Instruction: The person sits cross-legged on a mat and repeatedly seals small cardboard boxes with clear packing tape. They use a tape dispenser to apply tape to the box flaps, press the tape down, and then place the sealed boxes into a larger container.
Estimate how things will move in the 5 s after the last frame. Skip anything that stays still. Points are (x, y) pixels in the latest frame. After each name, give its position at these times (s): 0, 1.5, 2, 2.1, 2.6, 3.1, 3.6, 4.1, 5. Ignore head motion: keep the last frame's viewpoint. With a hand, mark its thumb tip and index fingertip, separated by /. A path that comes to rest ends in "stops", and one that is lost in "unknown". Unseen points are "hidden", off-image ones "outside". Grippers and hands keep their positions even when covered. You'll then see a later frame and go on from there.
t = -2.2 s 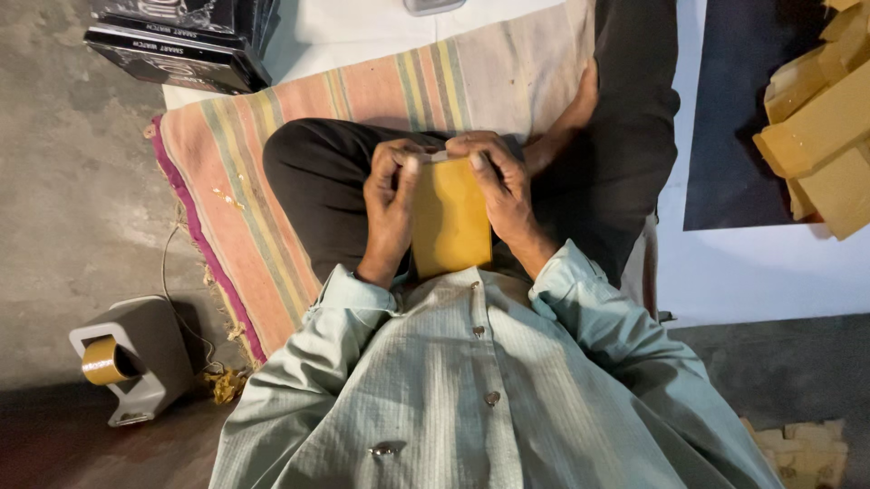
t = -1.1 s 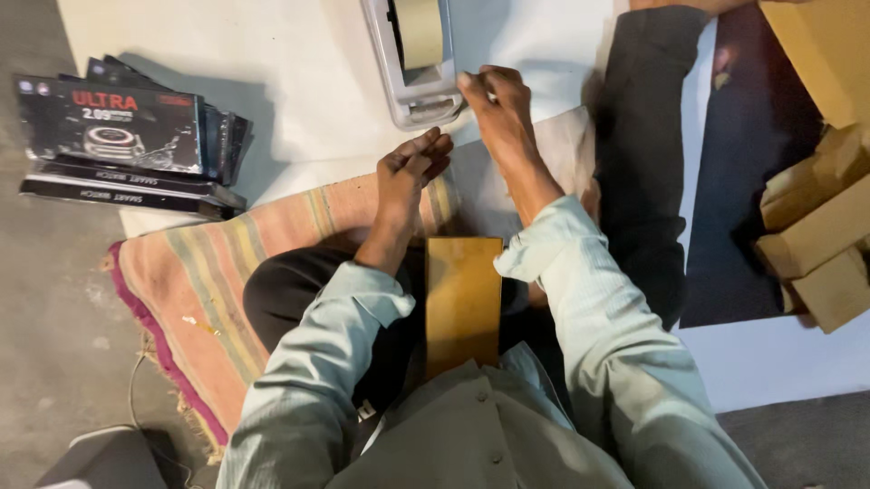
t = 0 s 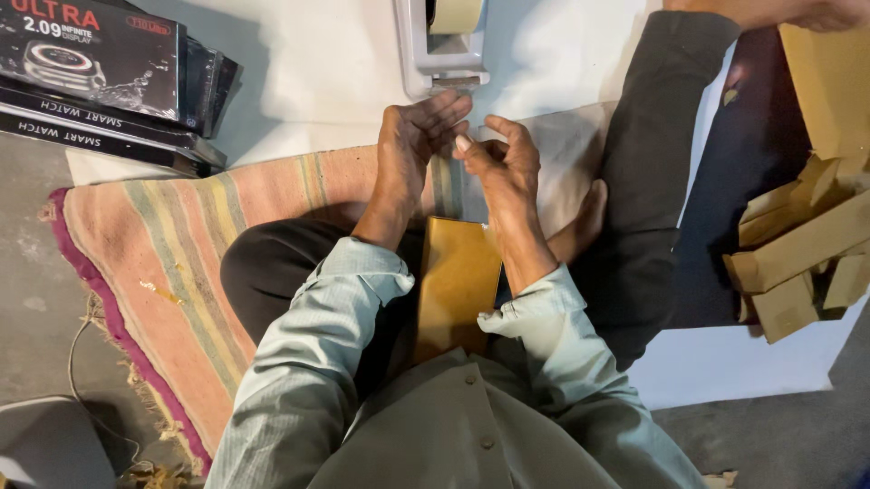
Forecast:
small brown cardboard box: (458, 285) (458, 285) (458, 285) (458, 285) (458, 285) (469, 295) (472, 286) (474, 341) (470, 335)
strip of clear tape: (462, 125) (477, 158) (516, 174) (522, 182) (529, 214) (523, 218) (528, 221) (504, 369) hidden
left hand: (400, 102)/(453, 93) (499, 132)/(498, 129) (535, 147)/(537, 136) (545, 155)/(544, 149) (554, 196)/(536, 199) (545, 200)/(528, 207) (560, 196)/(550, 191) (507, 348)/(508, 347) (513, 432)/(475, 400)
right hand: (463, 143)/(486, 120) (485, 176)/(486, 170) (518, 187)/(521, 180) (520, 203)/(524, 195) (527, 230)/(550, 224) (512, 233)/(546, 227) (532, 248)/(532, 231) (500, 413)/(532, 345) (478, 405)/(492, 361)

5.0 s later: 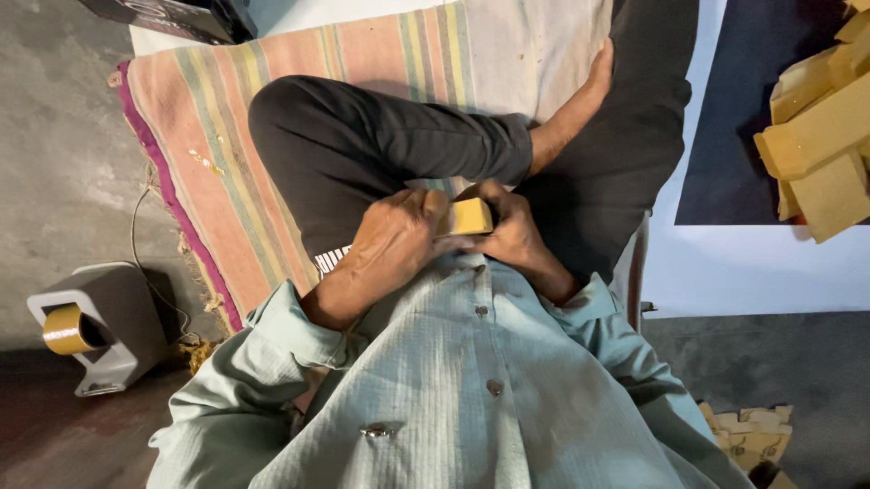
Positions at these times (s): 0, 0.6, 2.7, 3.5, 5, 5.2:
small brown cardboard box: (462, 219) (431, 197) hidden hidden hidden hidden
small brown cardboard box: hidden outside outside outside (451, 100) (446, 98)
left hand: (471, 247)/(433, 211) (460, 172)/(415, 164) (450, 100)/(412, 101) (458, 92)/(426, 88) (384, 23)/(366, 19) (410, 25)/(381, 11)
right hand: (448, 243)/(465, 203) (430, 225)/(440, 183) outside (790, 15)/outside (493, 75)/(501, 54) (469, 75)/(480, 47)

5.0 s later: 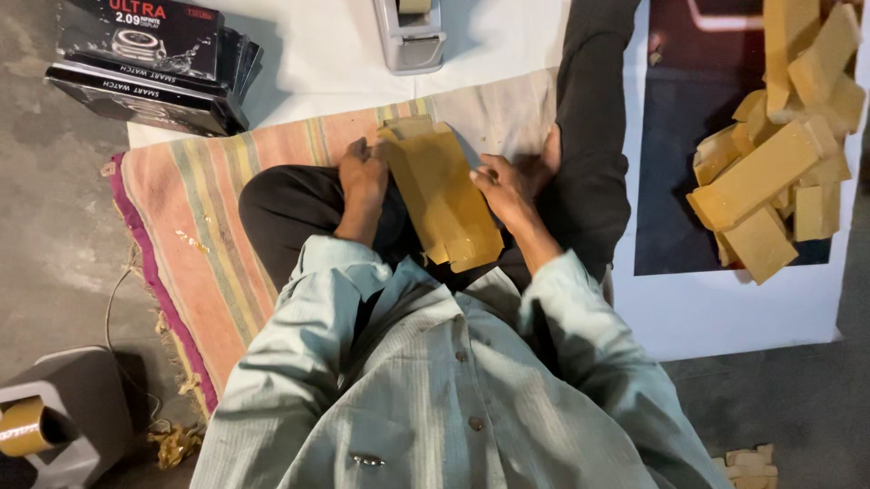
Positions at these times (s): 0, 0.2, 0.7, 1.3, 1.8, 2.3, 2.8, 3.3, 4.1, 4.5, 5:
small brown cardboard box: (440, 194) (436, 193) (439, 243) (442, 257) (445, 260) (447, 263) (447, 257) (445, 263) (452, 272) (447, 252) (447, 238)
left hand: (382, 140)/(365, 137) (404, 142)/(379, 131) (403, 173)/(383, 156) (400, 199)/(390, 185) (413, 197)/(407, 210) (425, 204)/(431, 187) (428, 211)/(440, 201) (440, 224)/(436, 206) (447, 221)/(441, 222) (441, 185)/(437, 182) (432, 126)/(425, 131)
right hand: (472, 173)/(476, 158) (453, 175)/(459, 153) (454, 237)/(484, 185) (448, 228)/(468, 201) (483, 200)/(487, 183) (475, 191)/(455, 195) (477, 199)/(457, 200) (466, 207)/(452, 204) (458, 223)/(452, 219) (452, 196)/(453, 186) (448, 169)/(450, 167)

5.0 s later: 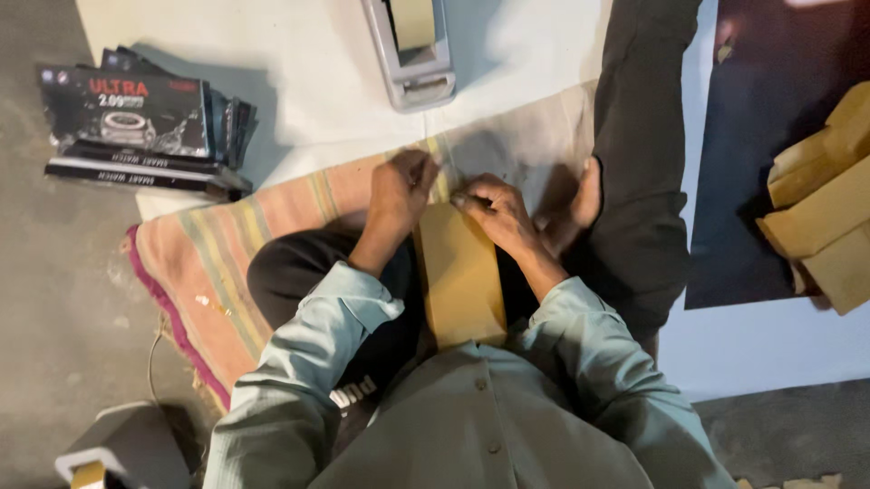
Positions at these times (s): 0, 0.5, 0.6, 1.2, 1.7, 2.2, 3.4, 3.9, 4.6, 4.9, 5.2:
small brown cardboard box: (459, 274) (455, 267) (455, 267) (455, 267) (455, 267) (455, 267) (455, 267) (460, 269) (453, 333) (453, 377) (474, 396)
strip of clear tape: hidden hidden (406, 58) (394, 100) (404, 143) (428, 135) (456, 184) (461, 184) (437, 339) (430, 394) hidden
left hand: (434, 164)/(427, 167) (411, 135)/(421, 105) (408, 140)/(418, 103) (383, 132)/(412, 108) (367, 112)/(405, 106) (421, 113)/(422, 113) (473, 164)/(463, 164) (472, 163)/(465, 160) (437, 311)/(450, 314) (394, 360)/(393, 338) (467, 447)/(454, 398)
right hand: (457, 204)/(459, 201) (423, 60)/(431, 70) (409, 60)/(417, 74) (404, 107)/(406, 108) (415, 151)/(437, 134) (428, 155)/(438, 145) (459, 198)/(478, 194) (460, 203)/(499, 187) (455, 371)/(498, 305) (461, 420)/(496, 363) (457, 426)/(492, 379)

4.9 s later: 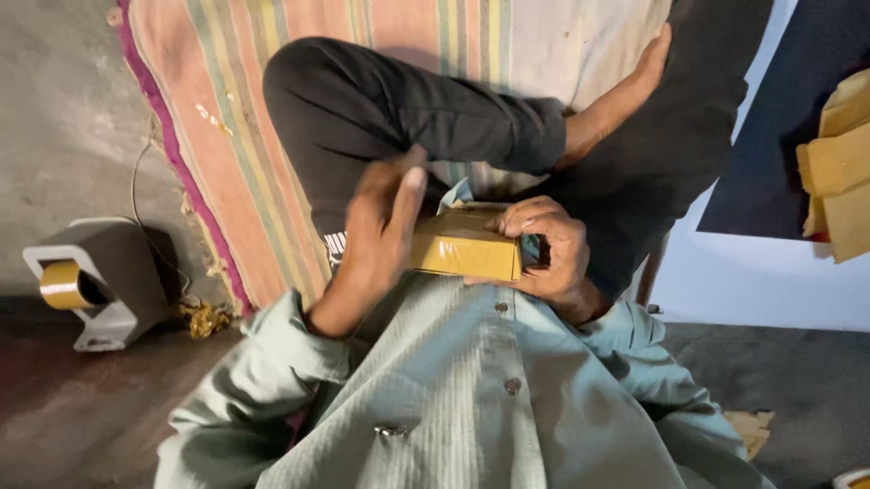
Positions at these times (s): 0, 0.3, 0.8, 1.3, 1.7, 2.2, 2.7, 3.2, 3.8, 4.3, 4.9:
small brown cardboard box: (465, 249) (485, 269) (459, 212) (431, 219) (420, 209) (417, 205) (467, 164) (507, 150) outside hidden hidden
small brown cardboard box: (840, 160) (840, 160) (840, 160) (840, 160) (840, 160) (840, 160) (840, 160) (840, 160) (840, 160) (840, 160) outside
left hand: (423, 191)/(422, 172) (478, 305)/(482, 244) (472, 239)/(415, 216) (428, 179)/(404, 183) (392, 166)/(379, 178) (399, 162)/(360, 173) (385, 71)/(371, 88) (434, 39)/(420, 102) (499, 77)/(472, 49) (489, 64)/(460, 42) (483, 71)/(459, 58)
right hand: (471, 284)/(529, 224) (464, 292)/(517, 245) (459, 246)/(472, 205) (438, 239)/(444, 180) (425, 242)/(416, 176) (419, 239)/(414, 169) (540, 240)/(572, 167) (562, 209)/(585, 177) outside outside (843, 115)/outside

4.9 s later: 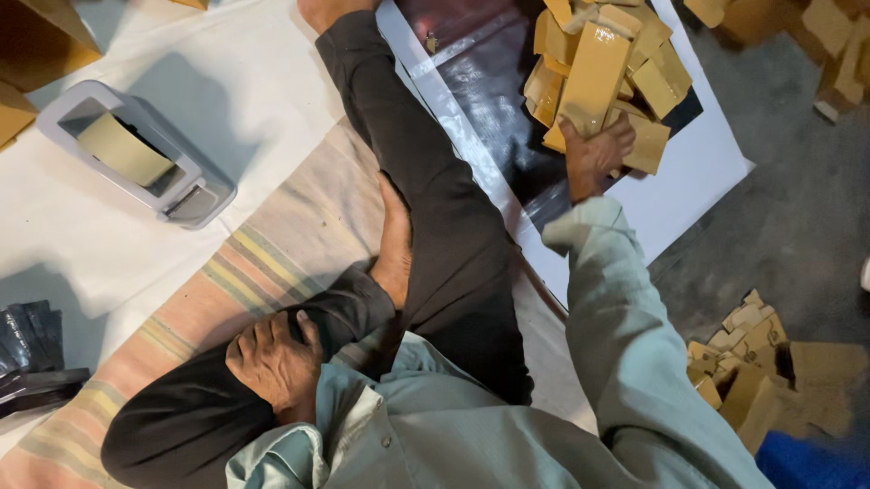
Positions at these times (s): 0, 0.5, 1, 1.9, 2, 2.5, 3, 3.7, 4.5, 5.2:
small brown cardboard box: (593, 77) (615, 88) (499, 198) (325, 390) (316, 398) (311, 394) (298, 361) (348, 419) (358, 409) (345, 408)
left hand: (305, 318)/(286, 321) (299, 317)/(286, 325) (310, 296)/(317, 286) (256, 397)/(200, 354) (262, 361)/(212, 335) (253, 375)/(243, 328) (261, 339)/(212, 316) (270, 386)/(302, 359) (299, 365)/(285, 358) (281, 358)/(294, 340)
right hand: (568, 117)/(620, 110) (567, 107)/(605, 92) (583, 235)/(487, 233) (424, 320)/(371, 383) (406, 339)/(363, 369) (327, 384)/(308, 326) (315, 329)/(315, 262) (349, 342)/(340, 301) (331, 313)/(321, 317) (329, 323)/(319, 321)

